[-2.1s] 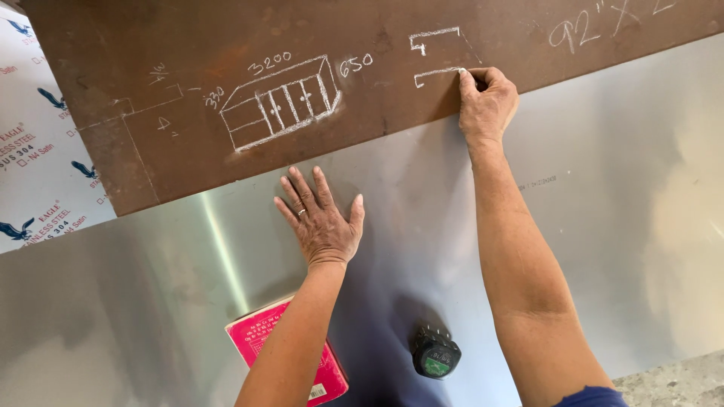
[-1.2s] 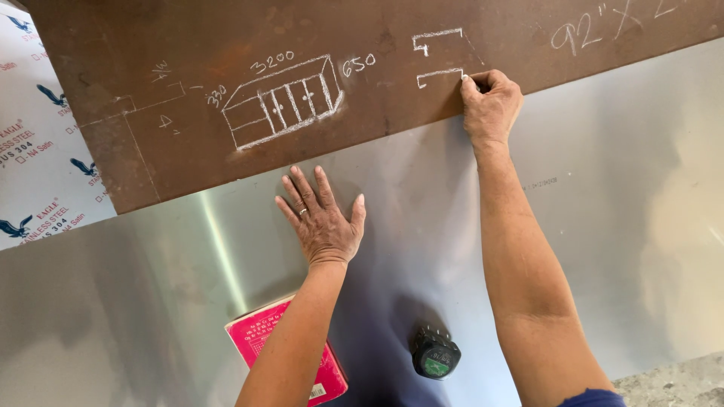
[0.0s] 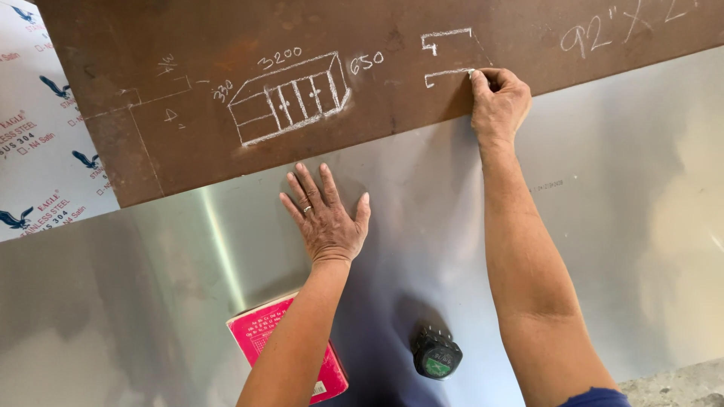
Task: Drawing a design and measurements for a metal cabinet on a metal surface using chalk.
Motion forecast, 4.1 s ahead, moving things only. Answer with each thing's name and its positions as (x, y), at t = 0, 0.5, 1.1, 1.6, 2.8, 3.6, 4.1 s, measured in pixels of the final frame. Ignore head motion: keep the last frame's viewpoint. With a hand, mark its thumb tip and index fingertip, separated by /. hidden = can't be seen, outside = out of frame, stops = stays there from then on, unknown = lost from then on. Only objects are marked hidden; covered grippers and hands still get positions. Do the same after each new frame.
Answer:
white chalk piece: (472, 71) (471, 70) (473, 76) (469, 77) (648, 252) (653, 245) (654, 241)
left hand: (365, 198)/(319, 166) (365, 198)/(319, 166) (364, 197)/(318, 165) (364, 195)/(318, 165) (365, 193)/(319, 159) (367, 190)/(321, 156) (365, 184)/(321, 149)
right hand: (476, 72)/(477, 73) (475, 69)/(479, 70) (478, 74)/(479, 75) (476, 74)/(477, 75) (604, 243)/(654, 244) (604, 237)/(650, 234) (605, 233)/(651, 231)

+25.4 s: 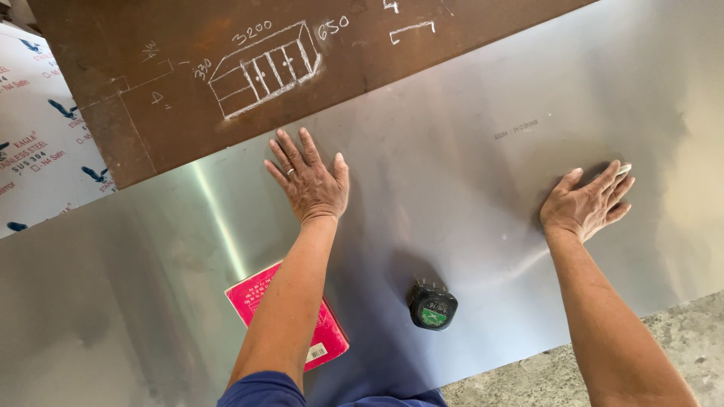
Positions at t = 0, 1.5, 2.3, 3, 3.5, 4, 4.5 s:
white chalk piece: (623, 168) (625, 172) (619, 175) (618, 174) (614, 166) (523, 68) (424, 10)
left hand: (339, 157)/(298, 129) (341, 157)/(300, 130) (344, 159)/(301, 133) (344, 160)/(299, 135) (348, 133)/(292, 130) stops
right hand: (578, 170)/(621, 162) (579, 172)/(623, 164) (573, 175)/(616, 167) (573, 175)/(616, 167) (568, 170)/(610, 160) (523, 73)/(524, 71) (424, 11)/(428, 0)

